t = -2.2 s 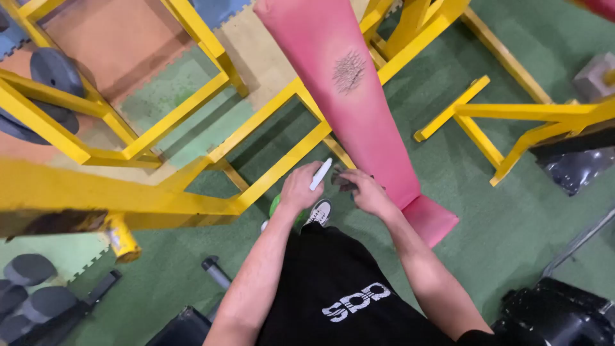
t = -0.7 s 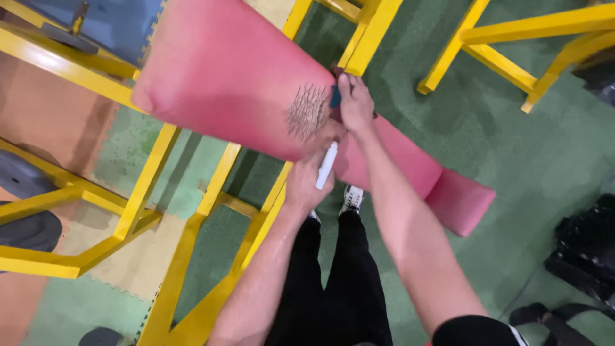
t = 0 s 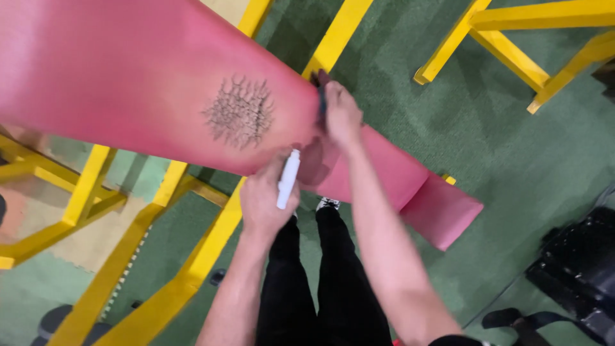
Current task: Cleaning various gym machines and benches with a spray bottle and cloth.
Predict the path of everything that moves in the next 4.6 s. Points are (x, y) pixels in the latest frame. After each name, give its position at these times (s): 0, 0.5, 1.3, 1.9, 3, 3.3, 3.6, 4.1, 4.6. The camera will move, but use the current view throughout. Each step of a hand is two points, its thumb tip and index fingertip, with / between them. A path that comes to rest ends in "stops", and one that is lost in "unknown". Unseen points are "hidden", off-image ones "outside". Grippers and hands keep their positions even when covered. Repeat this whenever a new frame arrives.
green spray bottle with white nozzle: (287, 181) (348, 193) (375, 189) (382, 199) (402, 206) (357, 215) (294, 228) (241, 234) (249, 237)
dark grey-brown cleaning cloth: (322, 96) (361, 125) (373, 137) (389, 148) (403, 161) (372, 146) (286, 144) (302, 179) (310, 182)
left hand: (290, 174)/(291, 147) (348, 193)/(347, 167) (379, 187)/(377, 170) (385, 200)/(383, 182) (404, 208)/(402, 193) (362, 215)/(357, 197) (298, 220)/(291, 202) (241, 224)/(232, 210) (255, 233)/(240, 212)
right hand: (333, 85)/(330, 83) (366, 112)/(361, 125) (378, 142)/(378, 131) (395, 148)/(393, 142) (415, 156)/(412, 154) (379, 147)/(380, 131) (284, 168)/(275, 140) (300, 203)/(280, 195) (304, 203)/(290, 198)

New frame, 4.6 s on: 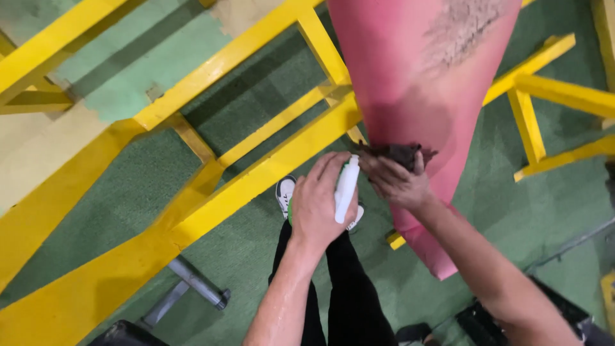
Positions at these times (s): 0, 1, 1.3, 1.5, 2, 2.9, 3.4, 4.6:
green spray bottle with white nozzle: (345, 192) (394, 224) (404, 240) (403, 250) (402, 265) (416, 251) (427, 247) (472, 253)
dark grey-brown cleaning cloth: (396, 157) (449, 138) (406, 185) (437, 184) (421, 206) (434, 204) (397, 221) (495, 236)
left hand: (353, 190)/(347, 155) (396, 223)/(399, 196) (407, 235)/(407, 214) (405, 247)/(404, 227) (404, 262)/(403, 244) (423, 248)/(422, 233) (435, 245)/(432, 231) (472, 254)/(474, 240)
right hand: (372, 180)/(362, 167) (420, 153)/(442, 125) (389, 209)/(388, 197) (424, 190)/(441, 170) (403, 218)/(408, 202) (429, 204)/(445, 197) (405, 222)/(399, 219) (479, 248)/(486, 233)

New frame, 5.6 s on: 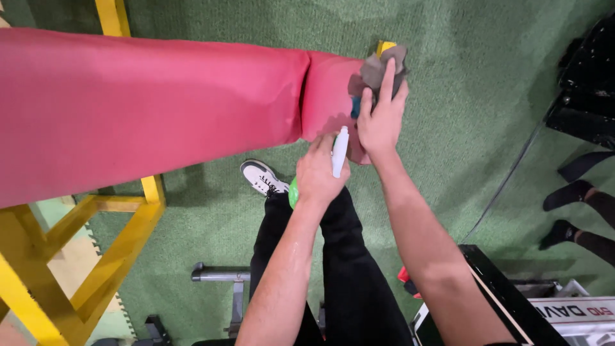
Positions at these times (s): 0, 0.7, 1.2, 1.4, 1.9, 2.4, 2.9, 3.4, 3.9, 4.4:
green spray bottle with white nozzle: (339, 156) (301, 167) (315, 163) (320, 167) (317, 237) outside outside outside hidden hidden
dark grey-brown cleaning cloth: (379, 77) (312, 104) (351, 130) (367, 93) (360, 176) (255, 283) (512, 310) outside outside hidden
left hand: (341, 155)/(336, 132) (304, 168)/(297, 146) (318, 163)/(309, 138) (323, 170)/(315, 143) (324, 244)/(322, 204) outside outside outside unknown
right hand: (365, 91)/(394, 61) (318, 127)/(307, 116) (354, 160)/(343, 142) (353, 118)/(363, 89) (358, 204)/(380, 155) (272, 338)/(267, 294) (491, 340)/(549, 279) outside outside unknown

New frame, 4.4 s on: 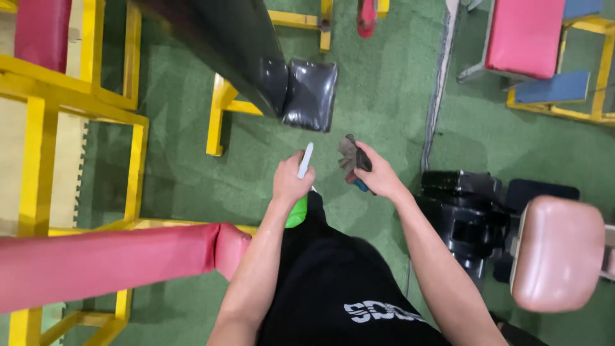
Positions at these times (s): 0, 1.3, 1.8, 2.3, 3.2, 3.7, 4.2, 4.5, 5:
green spray bottle with white nozzle: (304, 164) (322, 93) (319, 91) (321, 89) (316, 107) (301, 118) (295, 125) (293, 126) (279, 126)
dark grey-brown cleaning cloth: (354, 161) (321, 75) (294, 63) (322, 71) (333, 88) (319, 120) (311, 82) (303, 104) (304, 109)
left hand: (308, 167)/(306, 154) (322, 87)/(318, 85) (319, 87)/(312, 82) (322, 85)/(316, 78) (317, 103)/(311, 97) (303, 116)/(300, 107) (297, 123)/(295, 113) (294, 124)/(293, 114) (281, 123)/(281, 115)
right hand: (357, 172)/(358, 143) (319, 94)/(307, 79) (297, 54)/(295, 49) (322, 82)/(317, 65) (334, 80)/(344, 73) (318, 130)/(322, 111) (297, 93)/(296, 73) (304, 121)/(291, 107) (301, 123)/(292, 109)

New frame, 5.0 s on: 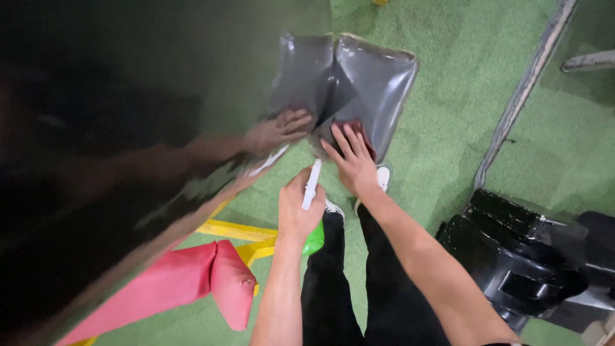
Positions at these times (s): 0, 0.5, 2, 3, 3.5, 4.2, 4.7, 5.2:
green spray bottle with white nozzle: (310, 187) (322, 167) (380, 137) hidden hidden (282, 244) (293, 229) (270, 276)
dark grey-brown cleaning cloth: (350, 137) (333, 111) outside outside outside (321, 112) (327, 94) (309, 138)
left hand: (315, 185)/(316, 166) (326, 163)/(322, 139) (387, 120)/(359, 55) unknown
right hand: (342, 159)/(330, 137) (339, 101)/(330, 100) outside outside outside (333, 107)/(305, 113) (331, 87)/(306, 94) (318, 120)/(294, 114)

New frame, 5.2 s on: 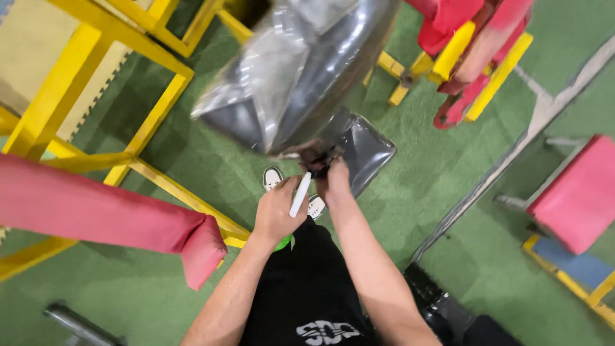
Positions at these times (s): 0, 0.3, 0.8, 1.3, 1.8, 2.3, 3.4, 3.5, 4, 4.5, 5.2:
green spray bottle with white nozzle: (299, 197) (288, 211) (263, 223) (245, 216) (213, 190) (219, 180) (185, 93) (192, 92) (250, 94) (244, 104) (230, 94)
dark grey-brown cleaning cloth: (325, 160) (324, 163) (315, 160) (270, 157) (281, 143) (284, 143) (296, 103) (299, 105) (283, 79) (287, 93) (284, 91)
left hand: (305, 195)/(303, 180) (292, 213)/(291, 191) (266, 226)/(265, 205) (249, 218)/(247, 199) (215, 191)/(218, 168) (218, 185)/(222, 159) (184, 94)/(200, 81) (191, 94)/(206, 82) (246, 96)/(255, 89) (242, 109)/(249, 90) (229, 98)/(236, 84)
right hand: (333, 153)/(323, 144) (326, 163)/(332, 142) (313, 188)/(280, 181) (287, 170)/(268, 150) (275, 162)/(277, 136) (288, 164)/(278, 146) (284, 102)/(296, 85) (285, 104)/(298, 91) (280, 89)/(284, 77) (272, 92)/(285, 82) (271, 91)/(288, 86)

